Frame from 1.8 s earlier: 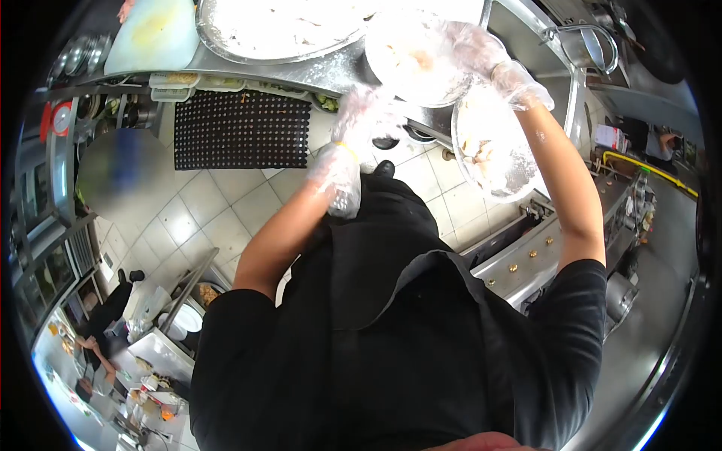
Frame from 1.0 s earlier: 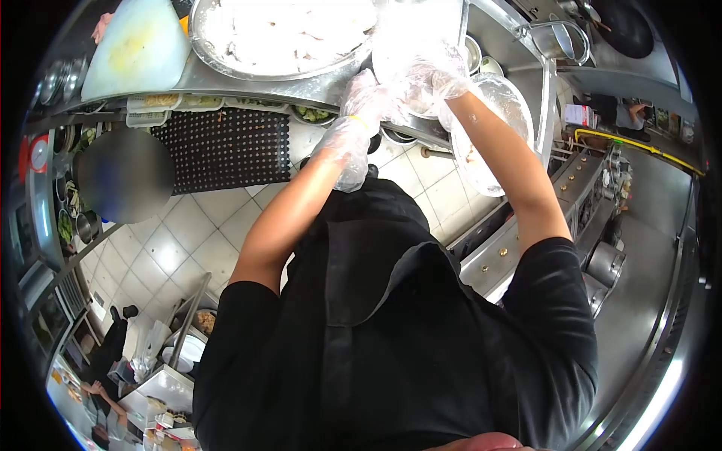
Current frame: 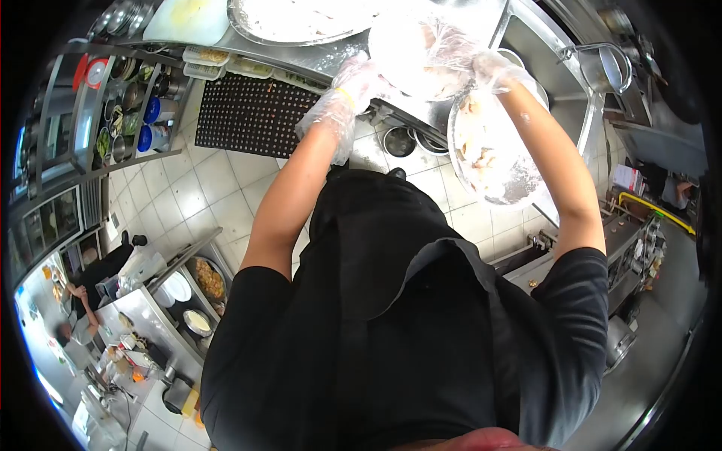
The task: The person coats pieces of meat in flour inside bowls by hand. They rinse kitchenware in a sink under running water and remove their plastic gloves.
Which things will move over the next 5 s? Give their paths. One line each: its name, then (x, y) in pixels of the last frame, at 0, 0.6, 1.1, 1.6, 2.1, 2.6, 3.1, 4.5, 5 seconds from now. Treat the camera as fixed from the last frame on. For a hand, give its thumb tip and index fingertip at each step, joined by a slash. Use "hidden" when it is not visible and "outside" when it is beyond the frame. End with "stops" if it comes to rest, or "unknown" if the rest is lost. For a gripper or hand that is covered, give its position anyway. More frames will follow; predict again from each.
handful of meat pieces: (434, 56) (430, 50) (414, 54) (434, 51) (435, 64) outside hidden hidden hidden
left hand: (384, 91)/(389, 81) (389, 73)/(389, 68) (387, 67)/(389, 66) (387, 68)/(391, 64) (385, 65)/(386, 59) (380, 61)/(385, 56) (381, 64)/(386, 59) stops
right hand: (434, 61)/(430, 44) (428, 54)/(429, 39) (432, 58)/(432, 45) (438, 56)/(436, 46) (432, 72)/(433, 64) outside (416, 60)/(411, 54) (438, 63)/(440, 65) outside

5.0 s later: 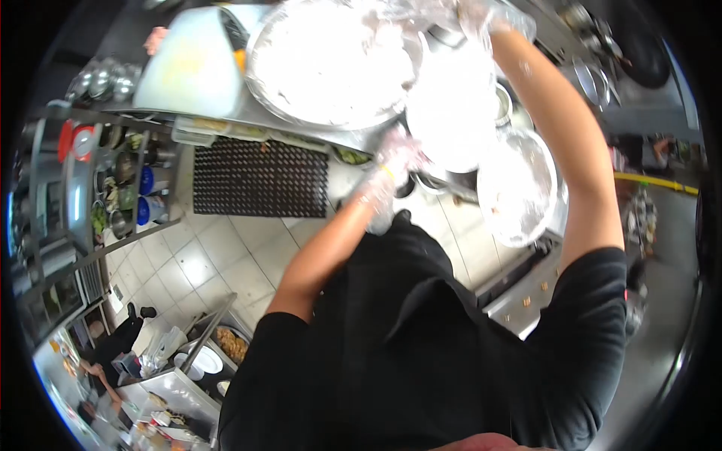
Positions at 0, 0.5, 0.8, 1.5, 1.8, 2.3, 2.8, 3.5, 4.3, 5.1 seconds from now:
handful of meat pieces: hidden (493, 192) (493, 192) (493, 192) (531, 166) (453, 127) (450, 145) (452, 135) (455, 124) (470, 123)
left hand: (419, 143)/(420, 136) (410, 158)/(408, 156) (460, 195)/(459, 198) (499, 204)/(501, 198) (478, 201)/(475, 198) (432, 155)/(439, 154) (444, 163)/(445, 157) (437, 171)/(440, 161) stops
right hand: (424, 22)/(414, 19) (529, 160)/(526, 148) (511, 212)/(508, 205) (492, 198)/(487, 192) (529, 164)/(525, 155) (474, 122)/(468, 114) (449, 135)/(445, 126) (451, 125)/(447, 116) (449, 123)/(444, 113) (465, 110)/(461, 100)

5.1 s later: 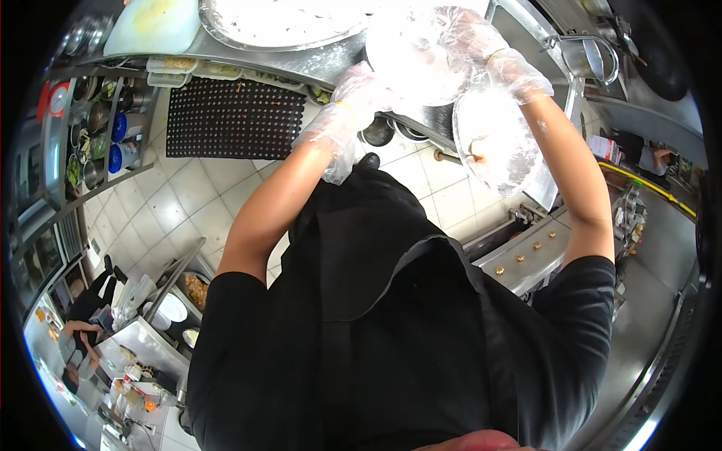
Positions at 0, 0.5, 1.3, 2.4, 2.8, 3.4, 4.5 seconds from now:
handful of meat pieces: (440, 51) (426, 59) (428, 67) outside outside hidden hidden
left hand: (391, 99)/(397, 92) (394, 103)/(395, 94) (399, 102)/(401, 95) (389, 80)/(394, 70) (387, 79)/(390, 76) (391, 80)/(394, 72) (402, 91)/(402, 75)
right hand: (434, 35)/(432, 27) (423, 51)/(421, 42) (428, 71)/(427, 65) outside outside outside (415, 59)/(417, 52)

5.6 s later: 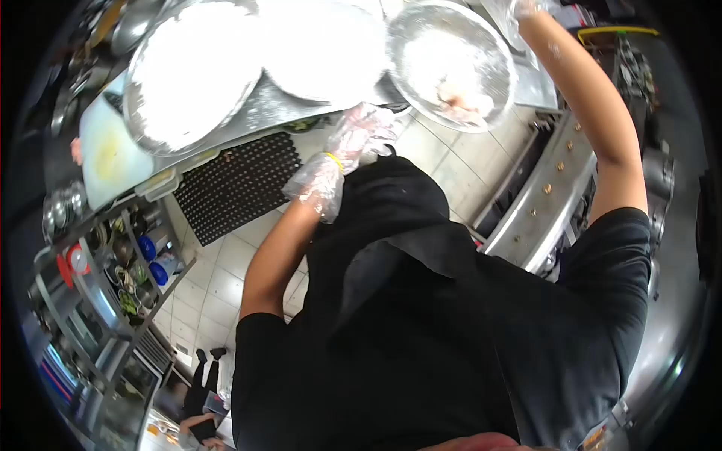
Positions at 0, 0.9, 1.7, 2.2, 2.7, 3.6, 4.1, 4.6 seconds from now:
perforated steel colander: (451, 65) (467, 59) (449, 69) (451, 66) (452, 62) (437, 9) stops
handful of meat pieces: (460, 101) hidden (344, 39) hidden hidden (341, 39) stops
left hand: (375, 120)/(385, 116) (472, 98)/(471, 93) (430, 108)/(431, 100) (434, 121)/(434, 109) (428, 112)/(422, 103) (447, 7)/(438, 6) (496, 1)/outside (478, 11)/outside
right hand: (407, 8)/outside (488, 98)/(480, 86) (371, 45)/(351, 26) (441, 76)/(435, 57) (399, 47)/(395, 26) outside outside (469, 8)/(462, 5)

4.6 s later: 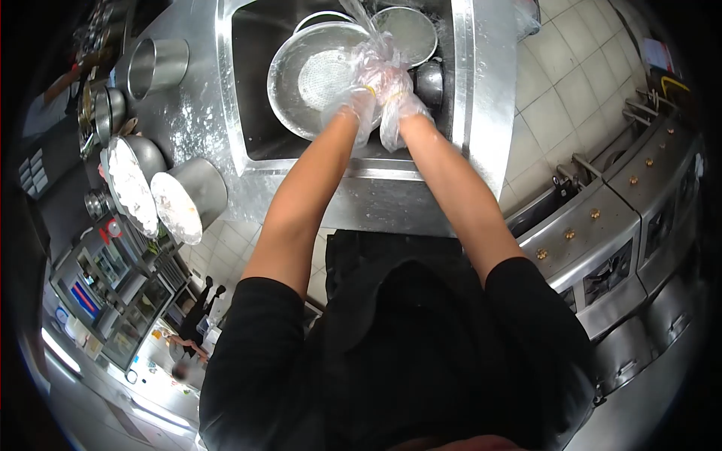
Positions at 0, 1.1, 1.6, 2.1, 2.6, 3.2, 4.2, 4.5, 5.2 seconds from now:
perforated steel colander: (325, 81) (325, 81) (329, 82) (367, 70) (377, 44) (331, 43) outside stops
perforated steel colander: hidden hidden hidden (404, 113) (342, 123) (342, 123) (348, 85) (353, 87) (376, 46)
left hand: (402, 61)/(388, 40) (376, 57)/(385, 53) (283, 101)/(270, 92) (327, 130)/(332, 130) (325, 70)/(322, 56) (281, 90)/(273, 78) (364, 54)/(359, 48) (328, 16)/(325, 9) (370, 108)/(375, 81)
right hand: (372, 67)/(368, 58) (371, 64)/(375, 55) (391, 93)/(399, 96) (430, 49)/(434, 46) (445, 68)/(459, 52) (413, 31)/(419, 16) (382, 72)/(391, 63) (407, 76)/(418, 74) (439, 16)/(439, 3)

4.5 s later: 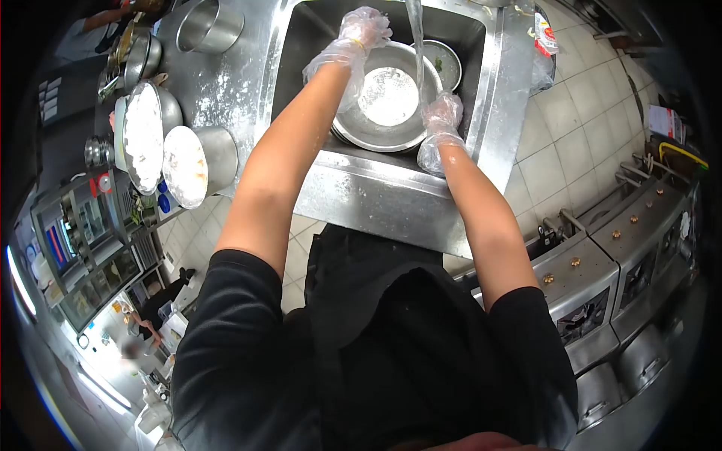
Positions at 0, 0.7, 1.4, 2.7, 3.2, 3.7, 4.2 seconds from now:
perforated steel colander: (386, 97) (419, 65) (389, 101) (383, 84) (392, 82) (390, 75) (376, 118)
left hand: (383, 31)/(382, 24) (394, 121)/(404, 99) (378, 95)/(377, 92) (348, 95)/(353, 96) (343, 118)/(346, 116) (325, 94)/(321, 83) (379, 16)/outside
right hand: (431, 101)/(441, 102) (474, 54)/(476, 44) (434, 88)/(429, 93) (348, 112)/(345, 109) (456, 92)/(453, 70) (424, 134)/(420, 135) (447, 126)/(423, 89)

